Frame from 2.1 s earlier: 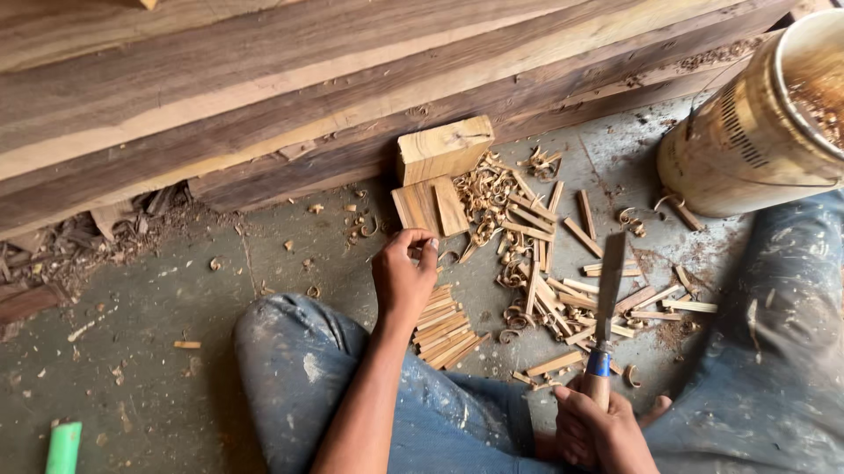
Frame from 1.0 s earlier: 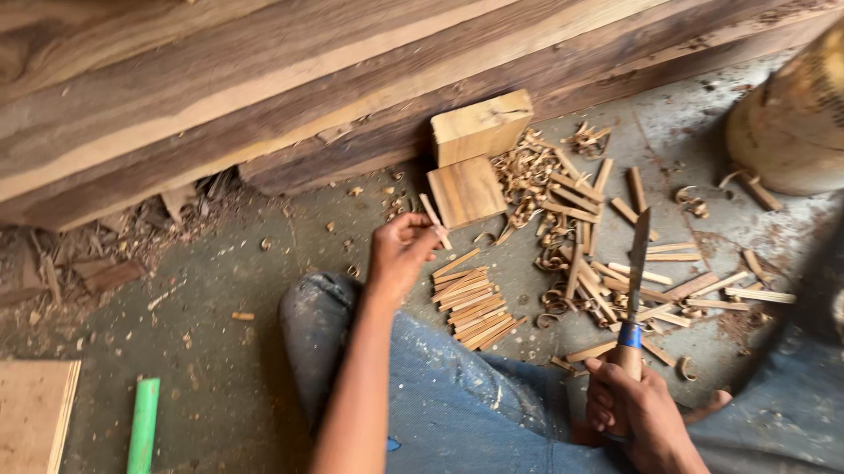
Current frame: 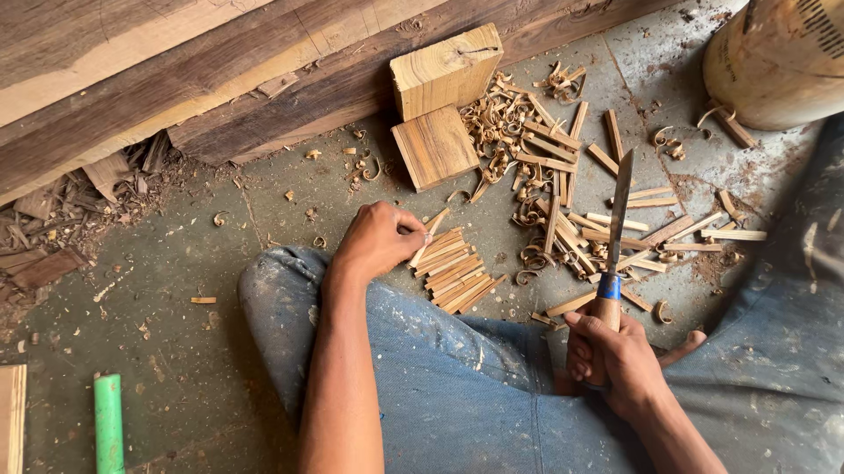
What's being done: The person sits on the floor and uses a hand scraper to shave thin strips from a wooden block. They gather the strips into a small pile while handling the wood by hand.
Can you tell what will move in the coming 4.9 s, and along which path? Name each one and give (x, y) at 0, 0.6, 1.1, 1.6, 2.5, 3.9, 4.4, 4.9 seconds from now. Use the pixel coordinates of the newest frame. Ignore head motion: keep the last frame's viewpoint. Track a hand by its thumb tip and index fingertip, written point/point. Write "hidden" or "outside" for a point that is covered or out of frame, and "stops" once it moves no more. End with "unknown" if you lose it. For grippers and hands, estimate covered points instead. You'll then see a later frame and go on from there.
wide-blade scraper with wooden handle and blue collar: (611, 273) (607, 268) (562, 261) (490, 260) (491, 259) (494, 265) (561, 260) (527, 279)
thin wooden strip: (425, 242) (423, 156) (444, 141) (435, 142) (435, 142) (435, 142) (441, 134) (444, 133)
left hand: (419, 238)/(422, 232) (419, 153)/(420, 152) (433, 127)/(434, 134) (431, 177)/(387, 158) (452, 216)/(447, 239) (483, 259)/(457, 221) (451, 137)/(439, 141) (436, 121)/(426, 140)
right hand: (573, 317)/(585, 332) (571, 316)/(578, 330) (553, 325)/(574, 270) (512, 310)/(515, 274) (513, 295)/(508, 265) (521, 306)/(518, 275) (562, 315)/(561, 290) (532, 344)/(550, 289)

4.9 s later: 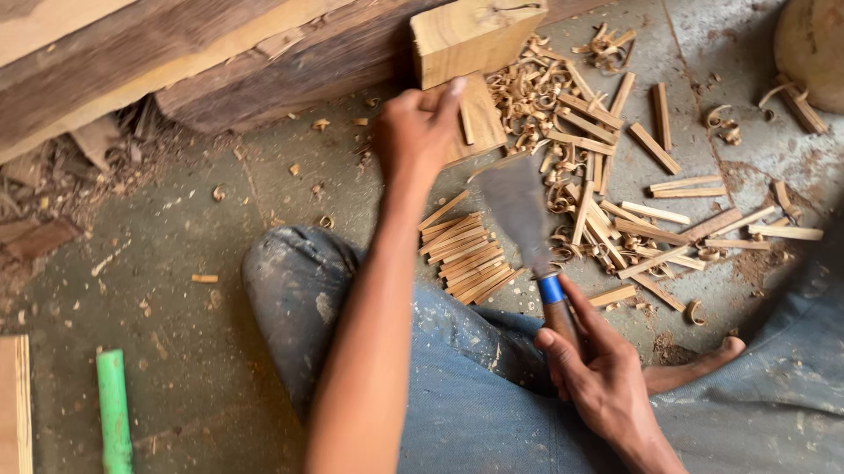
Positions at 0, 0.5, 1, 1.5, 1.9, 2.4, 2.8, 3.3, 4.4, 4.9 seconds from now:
wide-blade scraper with wooden handle and blue collar: (543, 270) (510, 246) (508, 226) (508, 215) (505, 238) (509, 231) (498, 168) (511, 230) (508, 199) (515, 202)
left hand: (456, 90)/(444, 111) (491, 248)/(497, 205) (485, 223)/(495, 185) (483, 215)/(497, 177) (474, 241)/(492, 195) (479, 234)/(497, 182) (464, 171)/(481, 124) (483, 246)/(494, 196) (483, 201)/(494, 152) (493, 210)/(500, 157)
right hand: (543, 339)/(567, 282) (527, 294)/(530, 253) (524, 267)/(524, 237) (527, 258)/(524, 226) (520, 272)/(516, 250) (524, 262)/(519, 240) (514, 198)/(512, 182) (530, 273)/(526, 244) (524, 235)/(518, 210) (531, 233)/(523, 215)

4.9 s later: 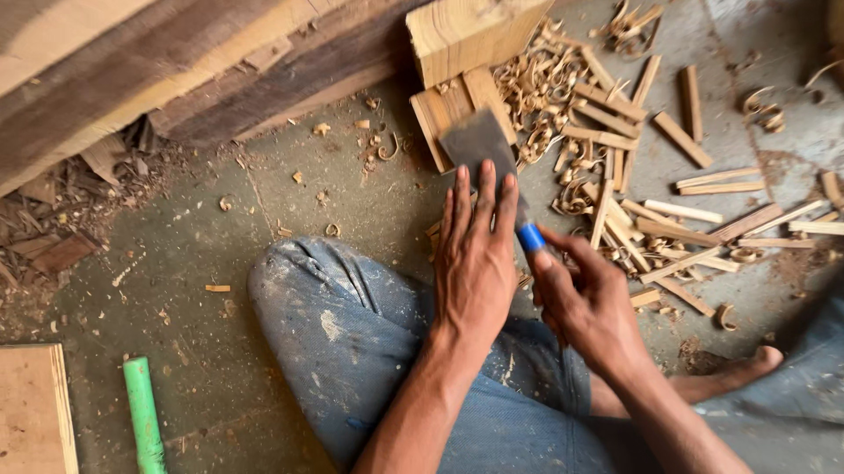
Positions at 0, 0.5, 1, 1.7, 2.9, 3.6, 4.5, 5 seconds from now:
wide-blade scraper with wooden handle and blue collar: (522, 220) (505, 188) (764, 296) (772, 270) (762, 263) (797, 303) (824, 307) (789, 302)
thin wooden strip: (473, 93) (476, 99) (477, 104) (415, 191) (477, 236) stops
thin wooden strip: (618, 167) (618, 167) (618, 167) (618, 167) (618, 167) (616, 161) (663, 183) (639, 272)
left hand: (501, 227)/(505, 173) (495, 190)/(495, 141) (495, 119)/(481, 117) (418, 194)/(409, 182) (471, 172)/(461, 133) (615, 176)/(608, 157) (644, 216)/(635, 196) (643, 260)/(638, 218)
right hand: (538, 256)/(532, 232) (521, 218)/(515, 195) (759, 359)/(725, 317) (773, 342)/(730, 297) (766, 333)/(719, 284) (770, 372)/(743, 339) (787, 362)/(770, 341) (757, 356)/(743, 334)

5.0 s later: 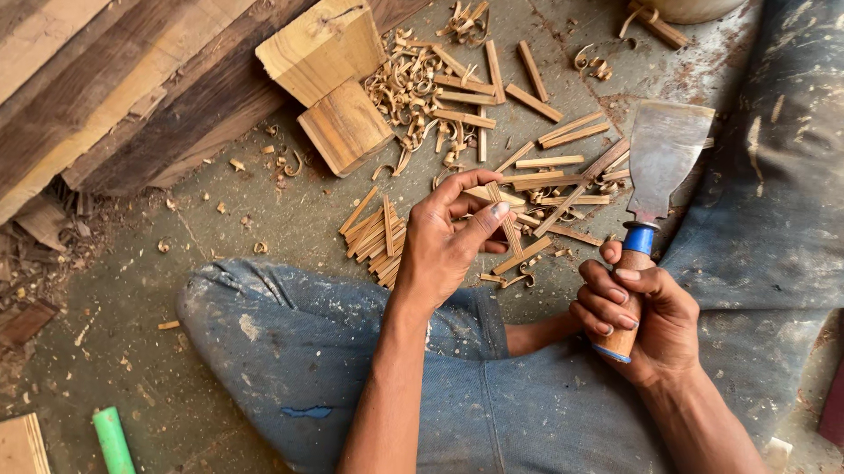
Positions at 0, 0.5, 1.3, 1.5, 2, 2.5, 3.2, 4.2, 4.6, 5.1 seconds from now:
wide-blade scraper with wooden handle and blue collar: (645, 217) (638, 217) (637, 214) (633, 215) (615, 218) (527, 242) (408, 239) (394, 194) (385, 182) (395, 190)
thin wooden strip: (505, 220) (493, 233) (332, 125) (328, 127) (337, 117) (336, 107) stops
left hand: (505, 208)/(501, 172) (486, 217)/(489, 187) (329, 105)/(317, 99) (325, 112)/(312, 112) (344, 136)/(335, 132) (323, 121)/(327, 121) (399, 256)/(391, 214) (369, 200)/(373, 157) (398, 189)/(359, 154) (407, 198)/(364, 156)
right hand: (629, 274)/(617, 257) (623, 273)/(611, 260) (627, 271)/(612, 254) (624, 272)/(608, 255) (605, 277)/(585, 263) (525, 315)/(532, 255) (427, 290)/(429, 243) (414, 217)/(432, 248) (414, 200)/(432, 243) (427, 207)/(438, 253)

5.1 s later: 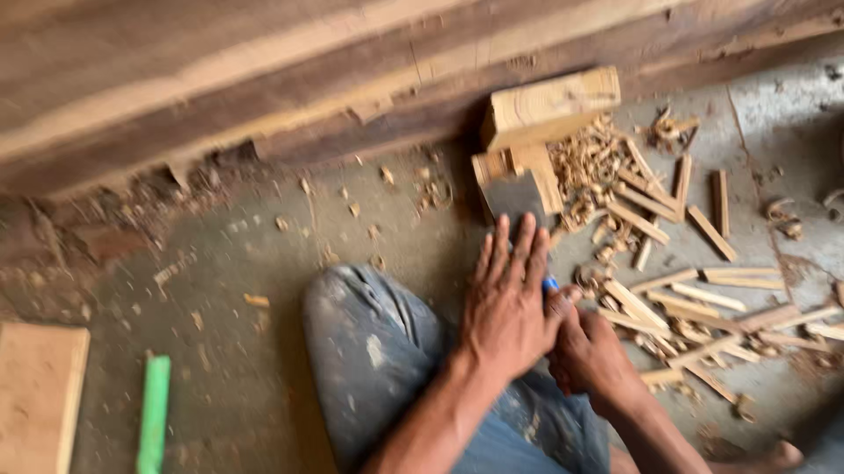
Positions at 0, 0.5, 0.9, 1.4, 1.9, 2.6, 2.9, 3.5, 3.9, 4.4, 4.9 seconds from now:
wide-blade scraper with wooden handle and blue collar: (543, 270) (532, 256) (552, 308) (579, 256) (670, 365) (556, 258) (547, 232) (667, 350) (669, 336) (665, 334) (658, 333)
thin wooden strip: (508, 161) (508, 161) (508, 161) (508, 161) (513, 176) hidden hidden (508, 163) (577, 191) (504, 184) (513, 183)
left hand: (572, 290)/(535, 230) (571, 284)/(522, 226) (599, 336)/(543, 264) (533, 277)/(519, 245) (531, 185)/(500, 182) (573, 302)/(546, 232) (565, 254)/(542, 198) (515, 180)/(500, 165) (569, 213)/(576, 162) (509, 193)/(500, 186) (514, 193)/(501, 188)
right hand: (562, 295)/(555, 342) (554, 301)/(550, 344) (566, 321)/(562, 370) (602, 287)/(581, 334) (689, 385)/(652, 430) (572, 284)/(574, 346) (567, 253)/(568, 309) (684, 369)/(641, 408) (685, 353)/(642, 391) (684, 361)/(642, 394) (675, 361)/(637, 394)

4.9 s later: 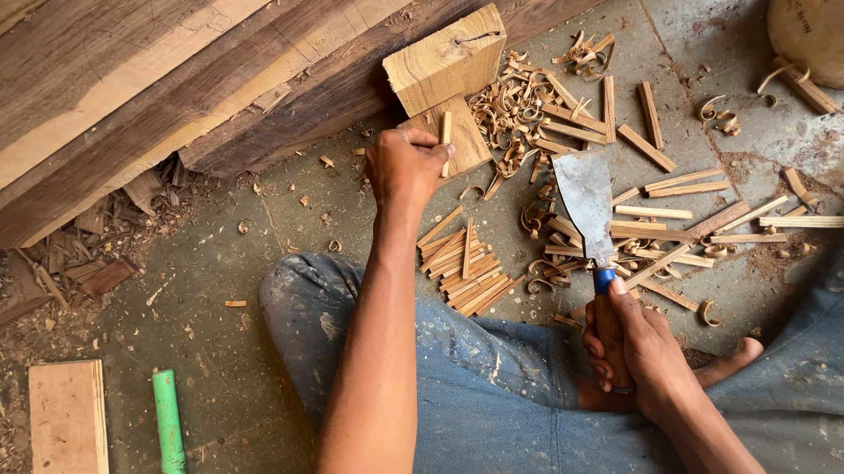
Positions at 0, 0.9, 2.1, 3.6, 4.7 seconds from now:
wide-blade scraper with wooden handle and blue collar: (601, 261) (529, 270) (499, 254) (497, 246) (684, 252)
left hand: (448, 151)/(435, 149) (445, 140)/(440, 153) (511, 279)/(468, 220) (518, 271)/(473, 214) (472, 169)/(452, 161)
right hand: (617, 285)/(590, 323) (541, 295)/(536, 328) (524, 282)/(523, 320) (518, 269)/(520, 321) (697, 277)/(659, 316)

